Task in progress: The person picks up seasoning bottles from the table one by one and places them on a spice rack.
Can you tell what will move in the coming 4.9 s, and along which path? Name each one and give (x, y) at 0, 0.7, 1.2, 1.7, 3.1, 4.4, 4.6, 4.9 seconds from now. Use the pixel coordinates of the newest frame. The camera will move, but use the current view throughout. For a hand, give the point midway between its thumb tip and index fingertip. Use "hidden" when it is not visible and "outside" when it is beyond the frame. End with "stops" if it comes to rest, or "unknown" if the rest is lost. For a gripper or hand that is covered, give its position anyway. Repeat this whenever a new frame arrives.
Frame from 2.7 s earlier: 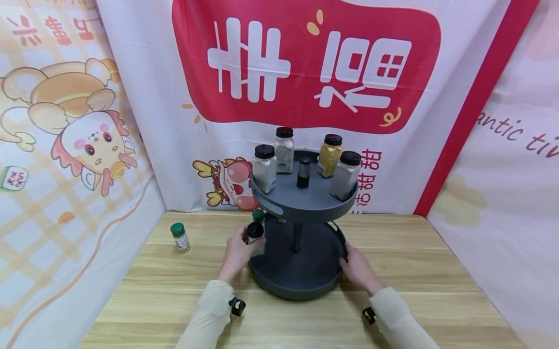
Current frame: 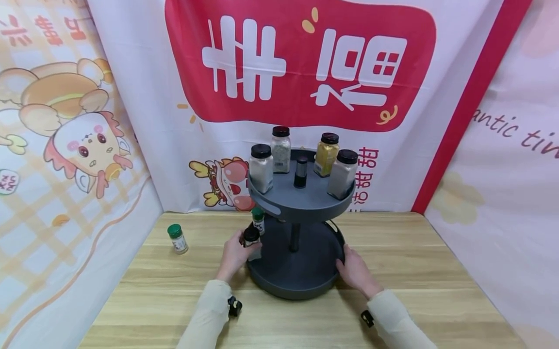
left hand: (252, 239) (238, 240) (214, 242) (197, 247) (168, 241) (172, 228) stops

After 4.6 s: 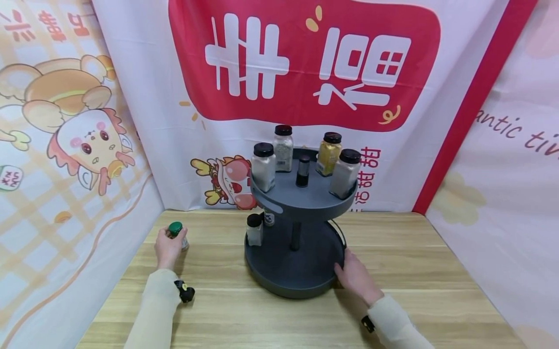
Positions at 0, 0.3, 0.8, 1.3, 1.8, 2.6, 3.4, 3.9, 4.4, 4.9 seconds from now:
green-capped seasoning bottle: (178, 236) (179, 235) (180, 236) (185, 238) (194, 237) (210, 235) (221, 237) (226, 237) (232, 236) (234, 237)
left hand: (174, 226) (176, 228) (177, 230) (183, 232) (193, 232) (210, 231) (221, 232) (225, 232) (232, 230) (234, 231)
right hand: (336, 255) (336, 255) (335, 257) (337, 254) (338, 248) (337, 237) (338, 239) (339, 244) stops

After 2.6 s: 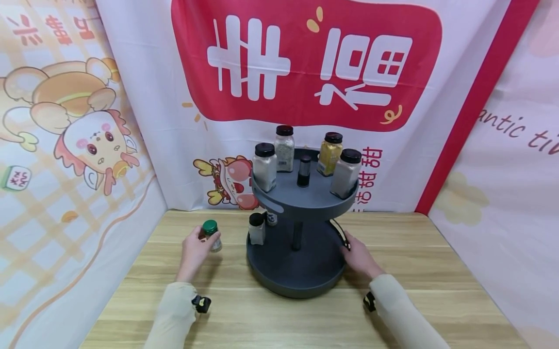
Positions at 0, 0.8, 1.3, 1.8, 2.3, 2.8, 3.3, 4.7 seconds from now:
green-capped seasoning bottle: (212, 235) (223, 237) (227, 236) (233, 236) (236, 236) (240, 237) (244, 237) (258, 238)
left hand: (212, 231) (223, 232) (227, 232) (233, 230) (236, 231) (240, 231) (245, 231) (258, 235)
right hand: (338, 237) (340, 239) (340, 244) (340, 245) (340, 247) (340, 249) (339, 249) (340, 243)

